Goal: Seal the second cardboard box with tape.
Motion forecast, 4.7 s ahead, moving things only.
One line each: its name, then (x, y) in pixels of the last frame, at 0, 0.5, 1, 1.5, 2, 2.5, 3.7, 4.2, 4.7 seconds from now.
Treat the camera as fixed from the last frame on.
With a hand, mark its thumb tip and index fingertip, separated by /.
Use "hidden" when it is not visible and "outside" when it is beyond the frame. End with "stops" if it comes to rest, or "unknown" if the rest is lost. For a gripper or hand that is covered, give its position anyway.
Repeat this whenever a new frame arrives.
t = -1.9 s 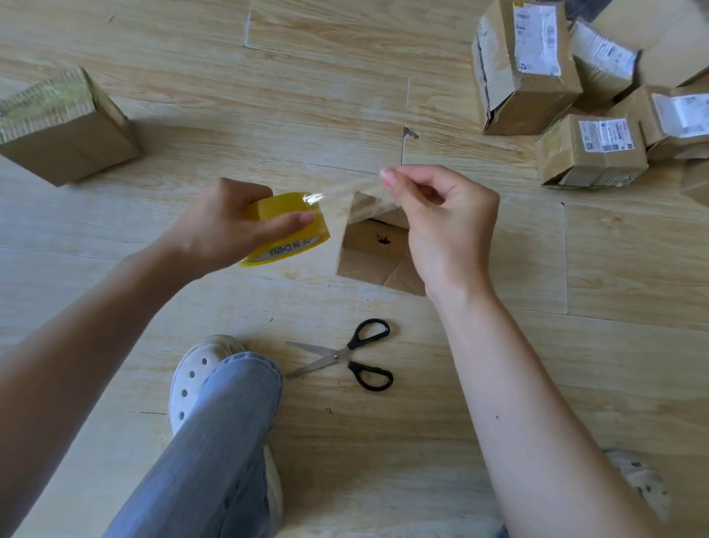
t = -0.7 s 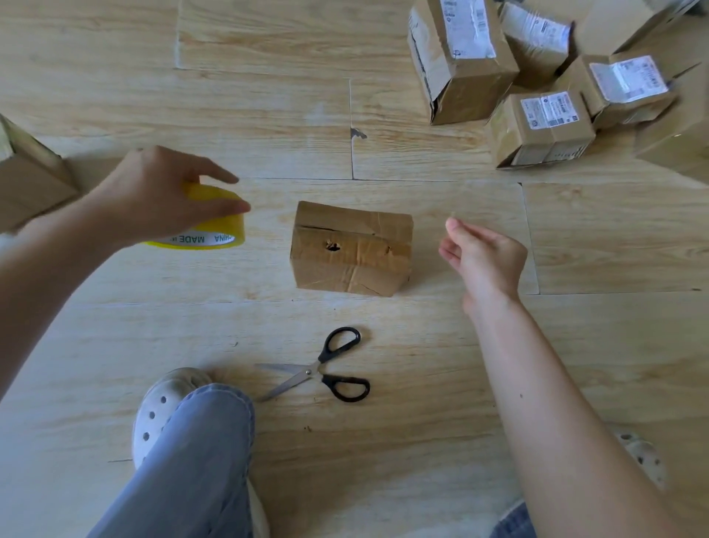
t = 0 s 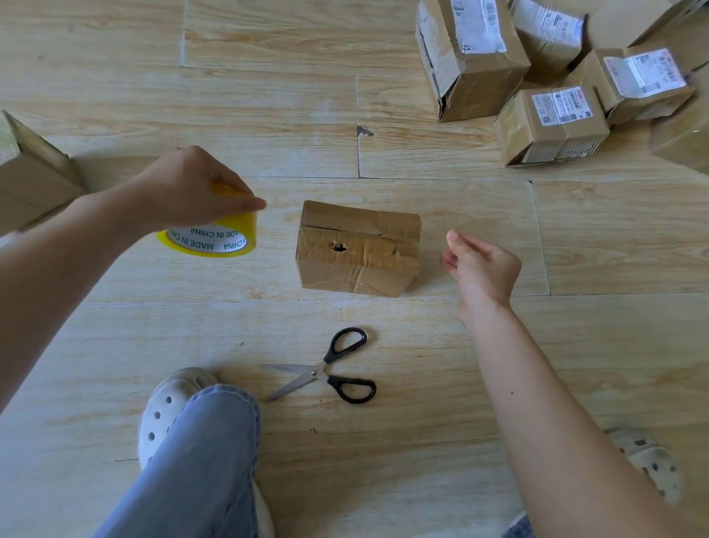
yellow roll of packing tape: (211, 224) (224, 241) (251, 256) (256, 262) (256, 268) (253, 271) (234, 269) (239, 270) (238, 278)
black-handled scissors: (322, 369) (322, 369) (322, 369) (322, 369) (322, 369) (322, 369) (323, 354) (289, 312) (288, 305)
left hand: (264, 196)/(255, 195) (270, 214)/(259, 214) (289, 228)/(276, 228) (292, 234)/(280, 234) (292, 240)/(277, 240) (291, 247)/(280, 248) (258, 248)/(277, 239) (259, 252)/(266, 233) (269, 245)/(269, 247)
right hand: (447, 236)/(451, 236) (434, 247)/(435, 247) (413, 254)/(416, 248) (434, 241)/(441, 240) (307, 288)/(309, 237) (366, 289)/(389, 226) (298, 379)/(332, 373) (265, 314)/(282, 345) (269, 312)/(291, 343)

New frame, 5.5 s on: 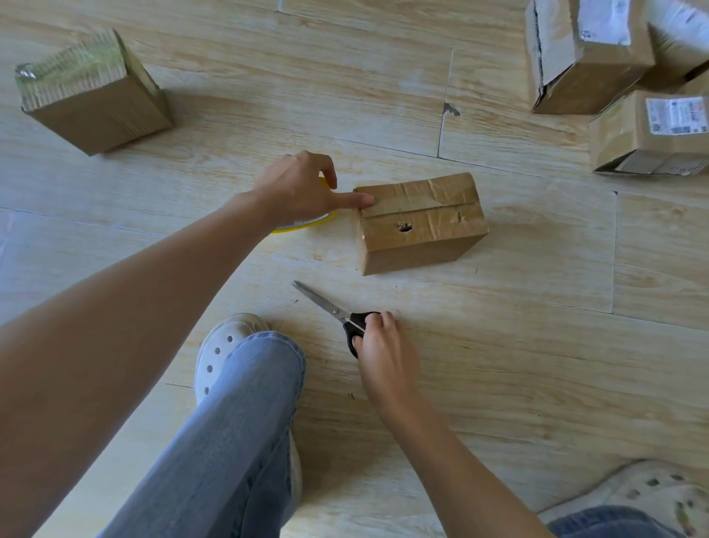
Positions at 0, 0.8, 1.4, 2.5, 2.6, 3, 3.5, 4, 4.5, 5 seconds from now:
yellow roll of packing tape: (304, 211) (306, 195) (307, 223) (288, 251) (295, 254) (296, 258) (301, 258) (311, 250) (312, 246) (297, 251)
left hand: (380, 192)/(335, 189) (312, 187)/(342, 168) (350, 219)/(306, 232) (344, 226)/(299, 247) (345, 229)/(303, 251) (347, 233)/(308, 253) (354, 241)/(304, 257) (360, 235)/(309, 247) (359, 228)/(311, 240) (332, 233)/(344, 224)
right hand: (355, 324)/(367, 317) (346, 170)/(374, 157) (397, 190)/(395, 202) (531, 195)/(530, 201) (529, 191)/(526, 200) (513, 203)/(510, 209) (491, 228)/(481, 234) (510, 237)/(528, 221) (364, 262)/(367, 215) (401, 267)/(409, 214)

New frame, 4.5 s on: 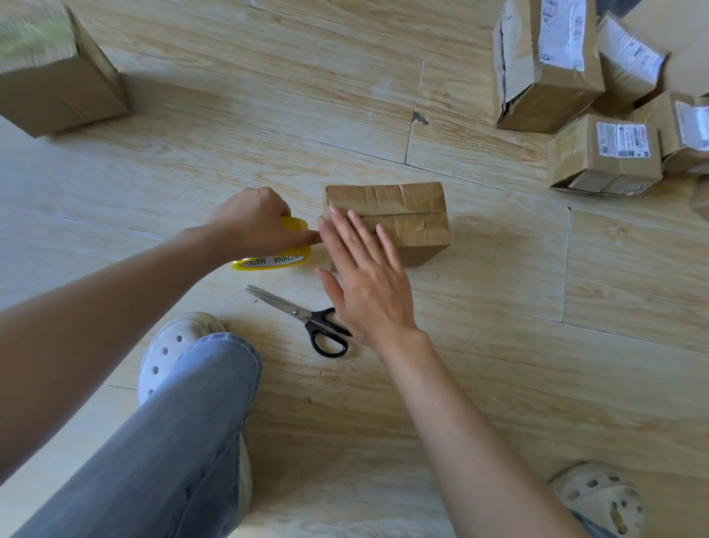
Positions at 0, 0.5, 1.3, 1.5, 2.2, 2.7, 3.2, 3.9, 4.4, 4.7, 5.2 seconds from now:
yellow roll of packing tape: (273, 245) (254, 250) (269, 239) (266, 237) (265, 237) (265, 241) (257, 234) (254, 224) (257, 230) (257, 235) (270, 234)
black-handled scissors: (307, 317) (307, 317) (314, 319) (319, 322) (323, 281) (322, 282) (323, 279) (315, 314) stops
left hand: (321, 229)/(272, 240) (292, 233)/(304, 224) (302, 226)/(314, 212) (299, 225)/(311, 211) (299, 225)/(308, 212) (300, 229)/(305, 216) (345, 207)/(292, 211) (347, 202)/(281, 191) (344, 200)/(284, 190) (313, 168)/(277, 191) (333, 199)/(292, 191)
right hand: (323, 264)/(328, 216) (362, 271)/(370, 218) (324, 332)/(335, 320) (328, 332)/(341, 336) (302, 285)/(318, 313) (301, 290)/(326, 321) (296, 289)/(332, 317) (321, 331)/(338, 314) (321, 243)/(332, 241) (319, 214)/(344, 185) (325, 222)/(339, 194)

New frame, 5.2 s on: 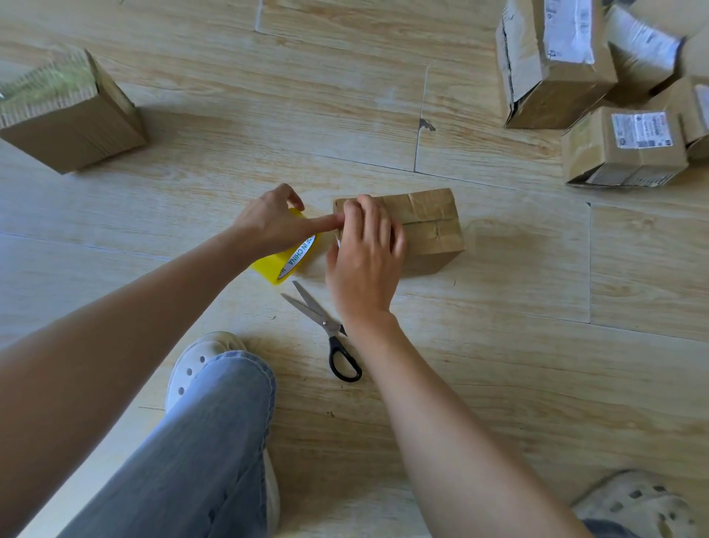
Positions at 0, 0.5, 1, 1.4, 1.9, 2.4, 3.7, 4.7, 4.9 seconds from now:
yellow roll of packing tape: (285, 251) (288, 250) (293, 246) (290, 251) (268, 245) (285, 227) (263, 254) (272, 261) (270, 260)
left hand: (344, 213)/(304, 208) (349, 225)/(297, 203) (351, 232)/(296, 206) (324, 216)/(297, 211) (283, 267)/(271, 217) (304, 253)/(284, 220) (291, 227)/(263, 249) (304, 234)/(285, 250) (298, 241)/(284, 254)
right hand: (338, 236)/(350, 208) (391, 243)/(423, 210) (416, 242)/(449, 227) (379, 231)/(390, 209) (288, 223)/(282, 218) (319, 211)/(311, 213) (397, 201)/(402, 202) (334, 281)/(387, 196) (357, 275)/(339, 178)

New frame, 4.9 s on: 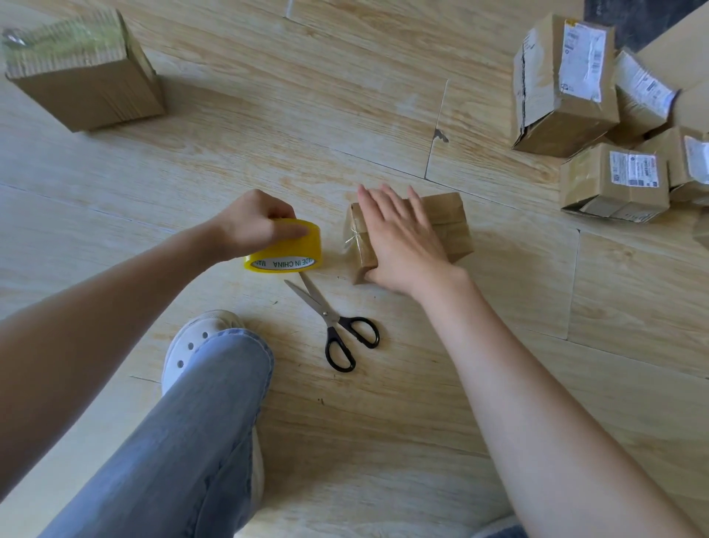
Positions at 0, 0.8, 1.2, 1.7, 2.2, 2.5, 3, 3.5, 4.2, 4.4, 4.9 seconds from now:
yellow roll of packing tape: (284, 246) (267, 188) (301, 195) (328, 212) (344, 219) (365, 219) (381, 198) (434, 162) (474, 202) (456, 196) (454, 194)
small brown cardboard box with a hole: (410, 236) (391, 226) (414, 233) (430, 239) (440, 240) (447, 252) (436, 242) (446, 222) (442, 235) (449, 239) (448, 238)
left hand: (313, 231)/(298, 242) (301, 185)/(243, 186) (328, 191)/(279, 190) (354, 201)/(319, 210) (377, 210)/(356, 216) (386, 236)/(375, 194) (353, 214)/(373, 159) (427, 178)/(463, 115) (438, 203)/(499, 151) (425, 197)/(498, 138) (430, 201)/(466, 161)
right hand: (364, 270)/(360, 176) (386, 261)/(425, 183) (416, 279)/(453, 200) (429, 287)/(471, 208) (394, 245)/(467, 148) (387, 261)/(414, 180) (400, 253)/(446, 177) (438, 239)/(478, 157) (458, 270)/(500, 212) (470, 275)/(501, 212) (468, 282)/(504, 222)

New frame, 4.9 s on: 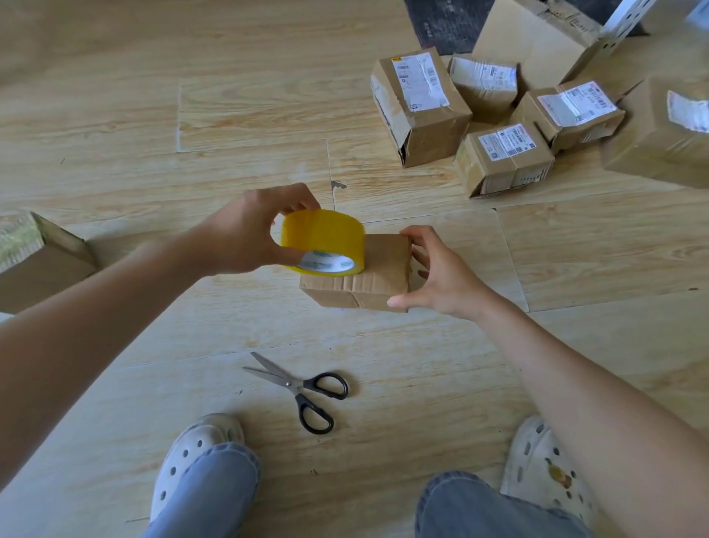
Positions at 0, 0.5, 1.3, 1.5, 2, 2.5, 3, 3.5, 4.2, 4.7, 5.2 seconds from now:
yellow roll of packing tape: (322, 242) (276, 247) (248, 248) (248, 253) (260, 265) (275, 277) (243, 243) (215, 232) (205, 242) (240, 260) (261, 269)
small brown cardboard box with a hole: (358, 273) (354, 271) (353, 271) (354, 272) (354, 272) (349, 273) (313, 256) (293, 263) (318, 266) (341, 267) (339, 267)
left hand: (307, 256)/(317, 214) (274, 261)/(284, 221) (263, 263)/(270, 220) (265, 266)/(272, 227) (278, 278)/(281, 241) (290, 289)/(292, 252) (234, 266)/(230, 220) (223, 238)/(230, 193) (215, 261)/(220, 219) (251, 277)/(256, 234) (270, 289)/(272, 247)
right hand: (389, 304)/(399, 239) (386, 306)/(399, 240) (385, 309)/(395, 242) (386, 310)/(397, 244) (386, 310)/(395, 246) (319, 315)/(324, 212) (298, 286)/(302, 218) (293, 283)/(307, 213) (335, 297)/(346, 223) (365, 307)/(368, 231) (349, 314)/(369, 206)

